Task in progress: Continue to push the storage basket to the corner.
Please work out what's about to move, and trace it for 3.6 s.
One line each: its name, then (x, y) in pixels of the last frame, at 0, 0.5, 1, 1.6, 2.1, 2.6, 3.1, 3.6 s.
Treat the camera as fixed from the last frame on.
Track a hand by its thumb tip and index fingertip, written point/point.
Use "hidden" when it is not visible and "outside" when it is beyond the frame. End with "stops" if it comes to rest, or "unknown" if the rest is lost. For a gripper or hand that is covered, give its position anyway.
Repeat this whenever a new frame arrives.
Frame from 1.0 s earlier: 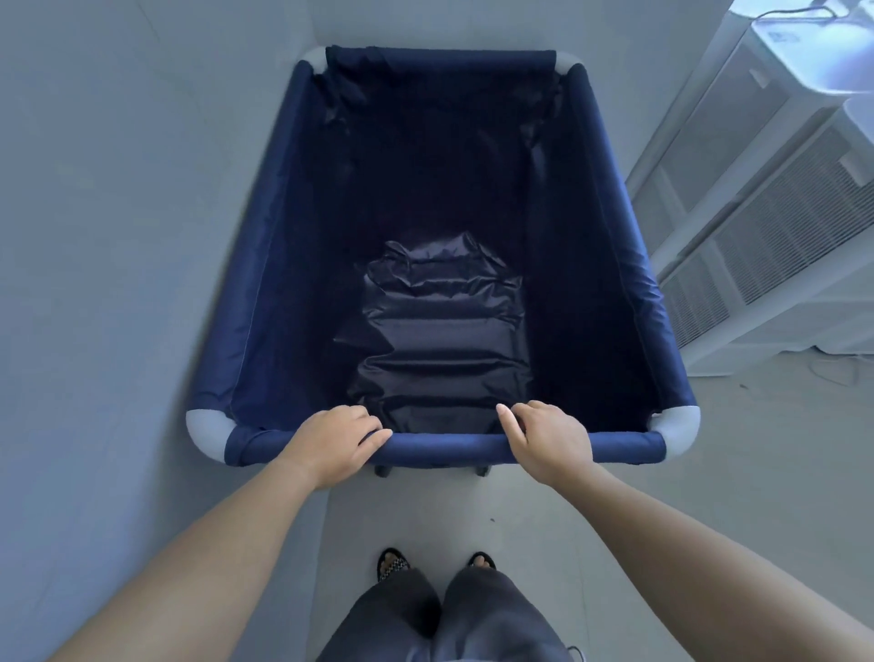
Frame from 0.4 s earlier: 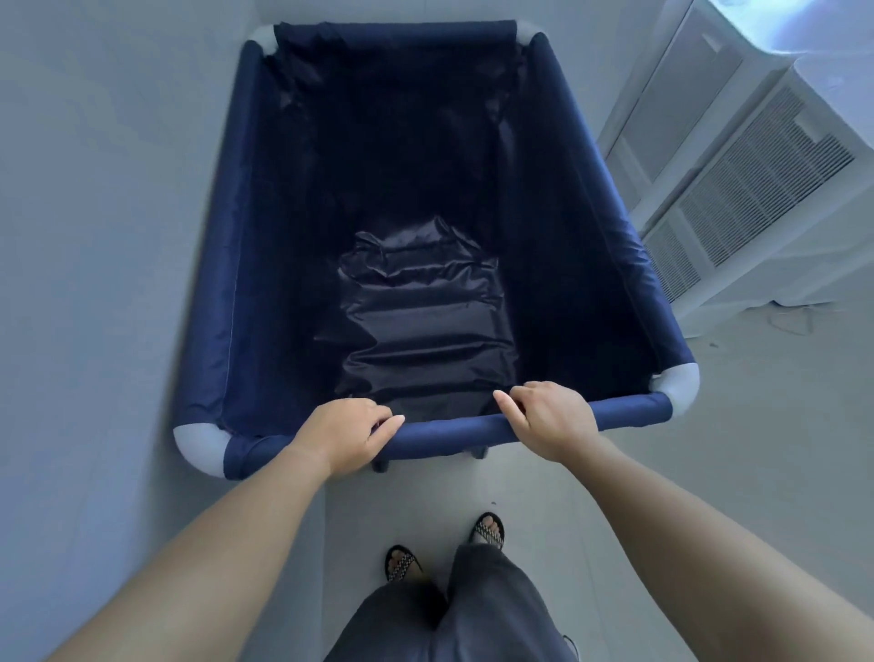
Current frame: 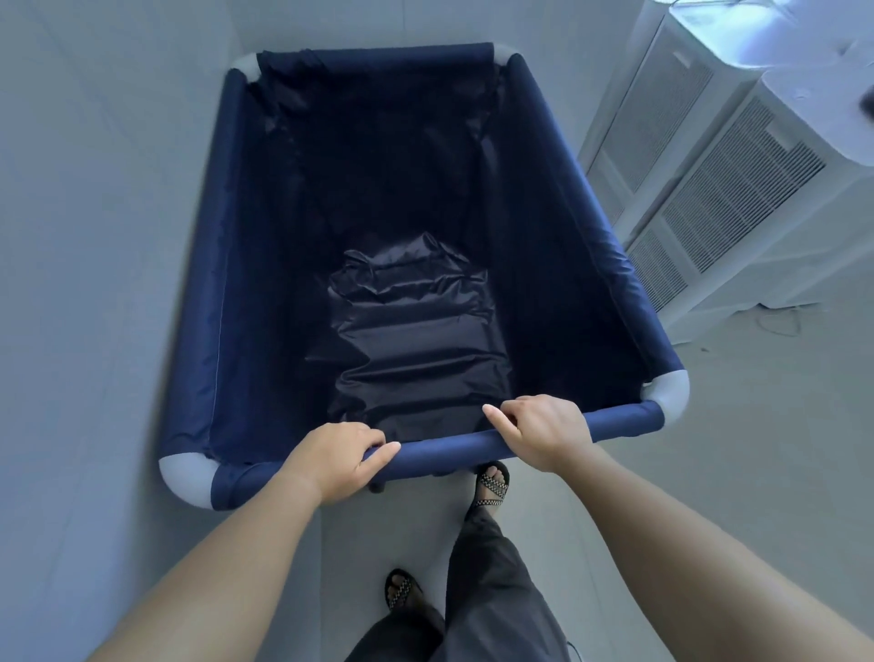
navy fabric storage basket cart: (403, 257) (398, 252) (390, 247) (386, 242) (395, 232) (407, 237) (411, 238) (409, 228)
left hand: (390, 442)/(370, 464) (389, 442)/(367, 465) (378, 441)/(353, 461) (373, 427)/(348, 448) (371, 418)/(350, 440) (366, 417)/(349, 438) (366, 415)/(350, 436) (364, 399)/(345, 421)
right hand: (490, 406)/(515, 432) (486, 407)/(511, 435) (477, 403)/(505, 432) (473, 392)/(501, 421) (468, 385)/(494, 413) (466, 387)/(490, 417) (465, 386)/(490, 416) (461, 370)/(491, 401)

